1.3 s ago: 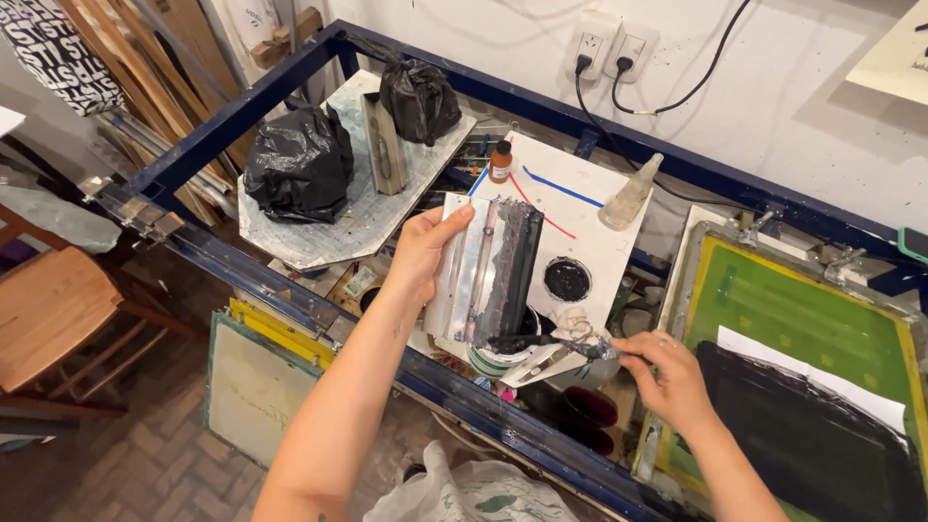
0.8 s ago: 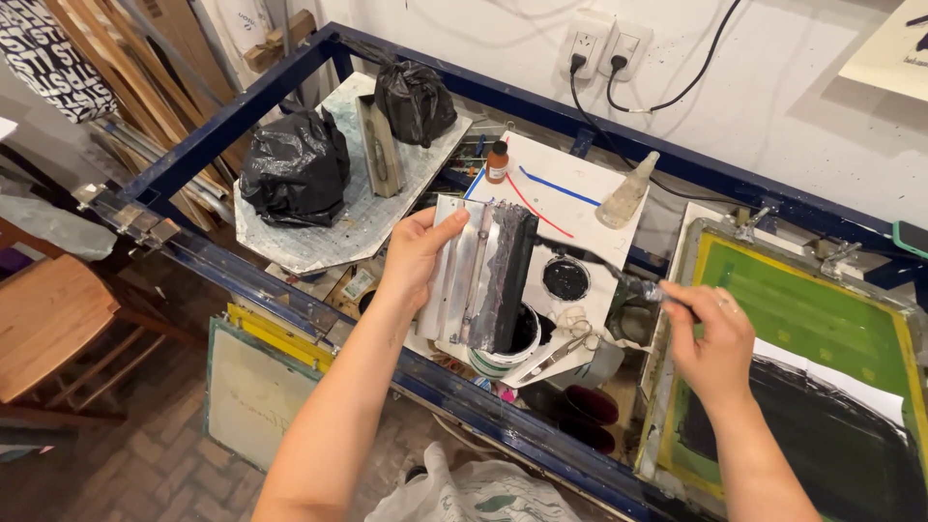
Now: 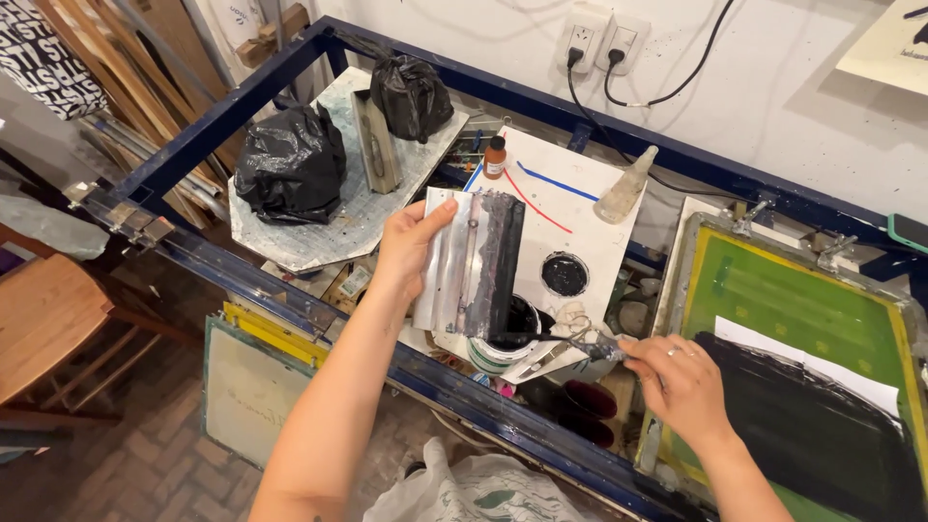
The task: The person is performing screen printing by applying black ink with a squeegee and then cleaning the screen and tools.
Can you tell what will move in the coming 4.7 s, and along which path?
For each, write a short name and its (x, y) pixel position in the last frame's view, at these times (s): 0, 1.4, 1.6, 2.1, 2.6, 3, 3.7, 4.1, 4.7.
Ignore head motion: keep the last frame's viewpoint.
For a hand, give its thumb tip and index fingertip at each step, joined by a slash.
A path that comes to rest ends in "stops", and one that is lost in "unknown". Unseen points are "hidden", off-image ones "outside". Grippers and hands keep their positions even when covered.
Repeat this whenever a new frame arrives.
ink-stained aluminum squeegee: (468, 264) (477, 284) (468, 279) (475, 282) (479, 289) (475, 275) (457, 252) (502, 356) (494, 367)
ink spatula with blue handle: (568, 341) (586, 342) (596, 344) (621, 255) (615, 260) (594, 315) (616, 346) (643, 381) (591, 430)
left hand: (456, 205)/(458, 207) (458, 267)/(436, 284) (449, 258)/(425, 278) (454, 220)/(460, 223) (465, 227)/(468, 218) (460, 216)/(462, 214) (424, 202)/(433, 202) (474, 404)/(475, 399) (469, 417)/(470, 413)
right hand: (634, 358)/(622, 348) (678, 373)/(651, 360) (687, 372)/(666, 361) (689, 296)/(681, 284) (681, 296)/(671, 290) (662, 344)/(650, 337) (680, 381)/(672, 367) (647, 428)/(659, 408) (622, 448)/(624, 438)

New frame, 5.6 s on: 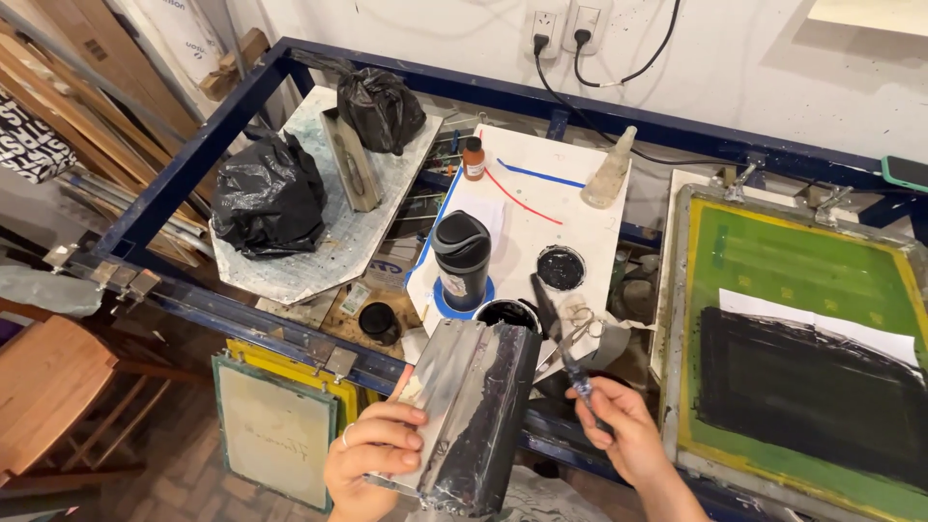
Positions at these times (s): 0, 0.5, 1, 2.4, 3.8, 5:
ink-stained aluminum squeegee: (464, 415) (452, 386) (427, 356) (454, 385) (476, 364) (461, 363)
ink spatula with blue handle: (563, 348) (578, 353) (591, 354) (575, 371) (576, 350) (585, 373)
left hand: (404, 471)/(414, 455) (405, 445)/(401, 423) (379, 372)/(373, 357) (456, 417)/(432, 380) (436, 402)/(471, 370) (430, 389)/(446, 369)
right hand: (593, 392)/(570, 396) (606, 399)/(583, 399) (618, 386)/(630, 374) (611, 403)/(625, 387) (632, 375)/(625, 359) (644, 373)/(644, 396)

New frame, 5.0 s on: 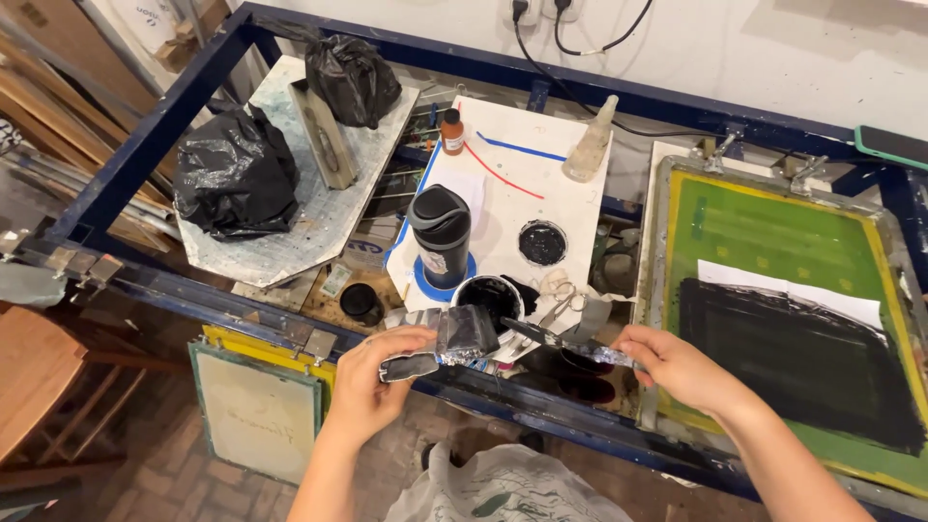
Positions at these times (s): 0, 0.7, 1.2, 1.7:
ink-stained aluminum squeegee: (439, 339) (426, 343) stops
ink spatula with blue handle: (566, 345) (557, 318) (578, 314) (555, 319)
left hand: (408, 366)/(423, 345) (400, 370)/(408, 349) (394, 365)/(399, 346) (391, 365)/(400, 341)
right hand: (623, 343)/(623, 366) (588, 350)/(581, 338) (638, 356)/(624, 341) (622, 341)/(607, 341)

